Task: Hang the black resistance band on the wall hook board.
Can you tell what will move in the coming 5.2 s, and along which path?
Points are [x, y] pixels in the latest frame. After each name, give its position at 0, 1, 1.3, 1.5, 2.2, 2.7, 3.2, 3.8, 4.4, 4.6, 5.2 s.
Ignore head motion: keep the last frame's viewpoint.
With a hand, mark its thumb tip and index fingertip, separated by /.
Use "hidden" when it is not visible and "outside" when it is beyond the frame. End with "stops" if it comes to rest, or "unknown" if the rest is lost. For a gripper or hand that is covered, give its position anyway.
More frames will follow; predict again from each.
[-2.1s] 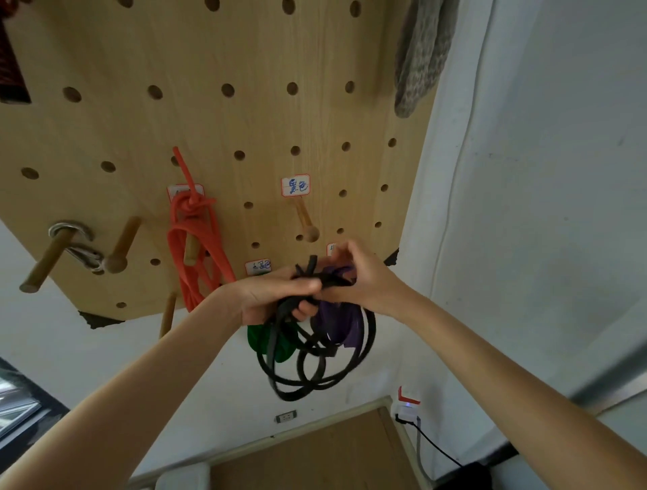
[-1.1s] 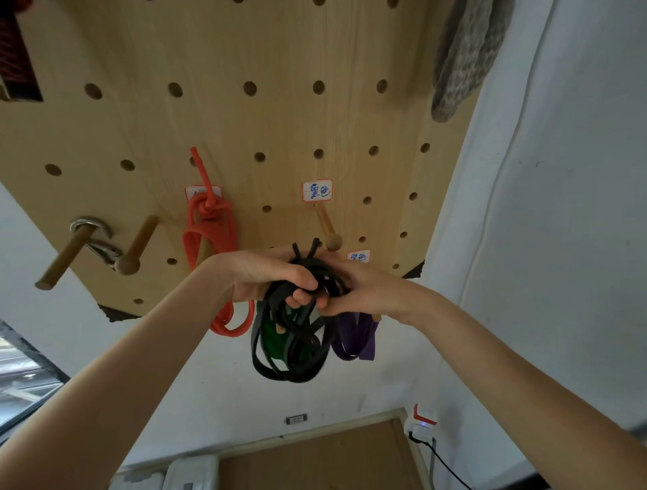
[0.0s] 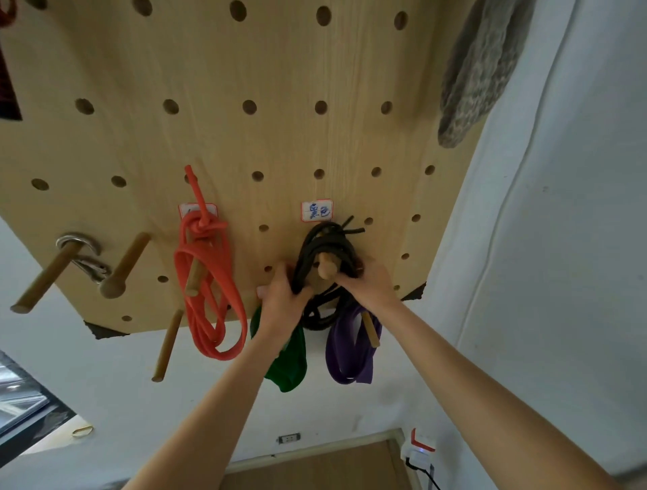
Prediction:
thin black knotted resistance band: [326, 271] [322, 265] [319, 266] [321, 263] [322, 260] [315, 272] [313, 277] [315, 265] stops
left hand: [310, 283]/[301, 270] [313, 264]/[304, 228] [311, 252]/[314, 202] [308, 245]/[308, 203] [313, 267]/[297, 244] [309, 293]/[313, 285] [307, 306]/[306, 306] [309, 286]/[297, 282] [308, 239]/[305, 202] [316, 233]/[312, 197] [202, 460]/[218, 438]
right hand: [327, 270]/[333, 266] [323, 262]/[338, 212] [325, 246]/[328, 204] [333, 236]/[324, 199] [320, 264]/[332, 239] [307, 272]/[304, 271] [300, 294]/[293, 289] [315, 279]/[334, 271] [325, 236]/[321, 230] [331, 234]/[331, 229] [254, 410]/[252, 401]

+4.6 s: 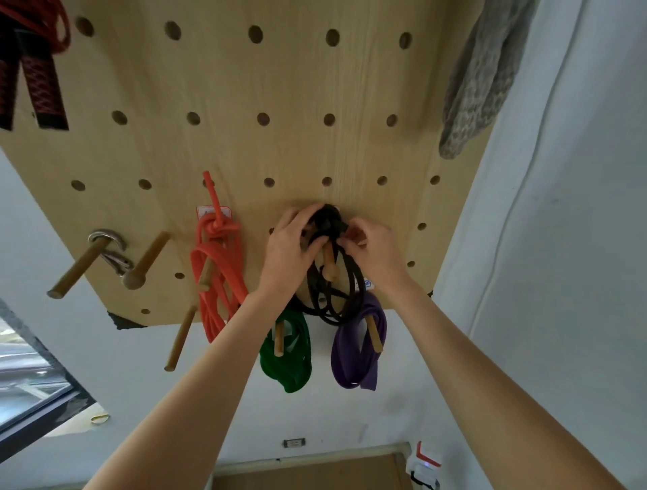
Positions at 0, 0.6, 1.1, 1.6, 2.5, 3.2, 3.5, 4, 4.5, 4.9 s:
wide black resistance band: hidden outside outside outside outside outside outside outside outside [216, 415]
left hand: [322, 237]/[320, 203] [205, 445]/[222, 427] outside outside outside outside outside outside outside/[174, 432] [124, 346]/[127, 347]
right hand: [337, 238]/[337, 234] [256, 402]/[255, 394] outside outside outside outside outside outside [111, 475]/[126, 449] [247, 394]/[254, 372]

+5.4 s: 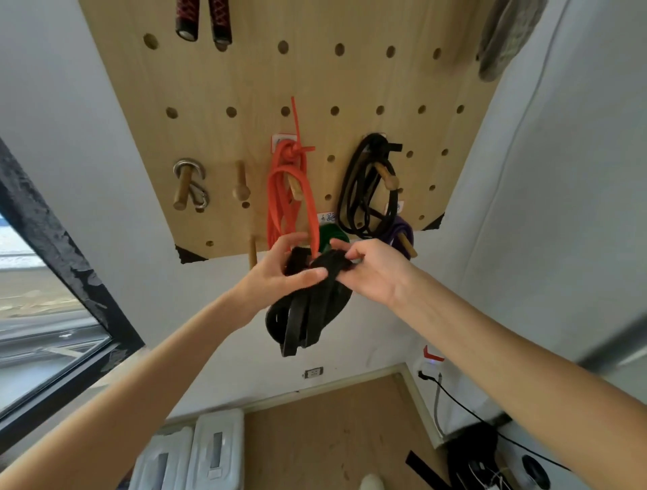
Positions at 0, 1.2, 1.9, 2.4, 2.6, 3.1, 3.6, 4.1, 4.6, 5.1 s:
thin black knotted resistance band: [368, 187] [368, 187] [368, 187] [368, 187] [368, 187] [368, 187] [368, 187] [368, 187] [362, 167] [363, 165]
wide black resistance band: [308, 298] [406, 239] [410, 222] [388, 207] [384, 211] [392, 217] [391, 207] [384, 204] stops
left hand: [331, 273]/[315, 243] [408, 213]/[416, 181] [390, 206]/[404, 185] [373, 162]/[366, 157] [365, 206]/[355, 200] [388, 216]/[387, 212] [375, 211]/[352, 193] [371, 173]/[370, 162] [376, 178]/[365, 139] [377, 170]/[375, 132]
right hand: [340, 257]/[323, 239] [410, 204]/[403, 192] [404, 193]/[400, 187] [387, 160]/[396, 155] [391, 184]/[394, 180] [398, 192]/[389, 198] [404, 179]/[405, 165] [388, 168]/[396, 163] [377, 138]/[381, 138] [380, 149]/[379, 140]

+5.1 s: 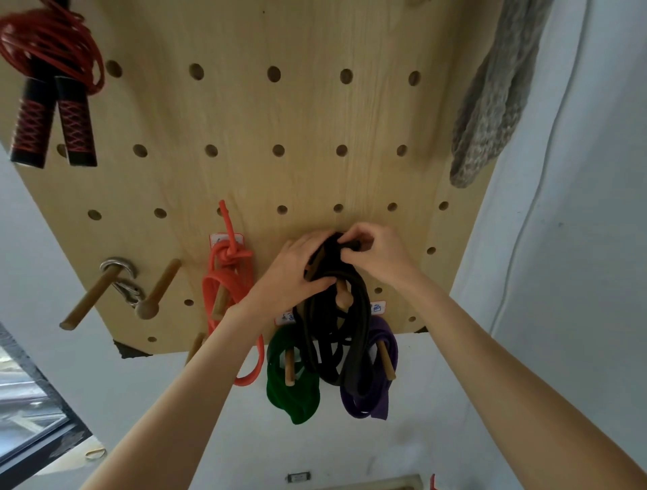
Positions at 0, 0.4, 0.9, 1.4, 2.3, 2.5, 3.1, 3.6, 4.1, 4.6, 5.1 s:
thin black knotted resistance band: [329, 263] [343, 259] [341, 279] [341, 271] stops
wide black resistance band: [337, 325] [338, 325] [345, 330] [343, 321] [335, 335] [331, 334] [332, 337] [290, 340] stops
red knotted resistance band: [229, 298] [229, 298] [229, 298] [229, 298] [229, 298] [229, 298] [229, 298] [229, 298] [239, 311] [226, 318] [227, 308]
left hand: [334, 277]/[334, 232] [335, 279]/[336, 246] [321, 294]/[306, 268] [326, 304]/[315, 299] [335, 355]/[321, 336] [331, 353]/[317, 343] [321, 367]/[293, 341] [187, 330]/[185, 303] [211, 282]/[214, 275] [205, 279]/[217, 252] [211, 245]/[223, 236]
right hand: [337, 252]/[335, 243] [359, 242]/[357, 236] [354, 306]/[359, 272] [353, 290]/[355, 293] [347, 340]/[350, 320] [349, 337]/[349, 325] [365, 366]/[371, 363] [234, 309]/[255, 285] [253, 290]/[251, 297] [219, 252]/[224, 248] [232, 253]/[236, 242]

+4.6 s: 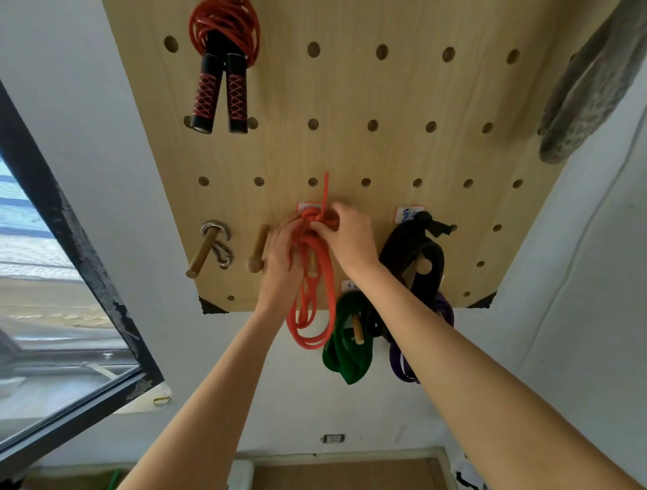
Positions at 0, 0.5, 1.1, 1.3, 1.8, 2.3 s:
left hand: [298, 242]/[309, 219] [303, 212]/[313, 204] [308, 216]/[321, 206] [306, 221]/[322, 208] [296, 246]/[308, 226] [305, 243]/[307, 224]
right hand: [310, 219]/[313, 215] [322, 220]/[323, 211] [336, 214]/[331, 211] [330, 218]/[326, 215] [322, 217]/[326, 212] [330, 242]/[332, 246]

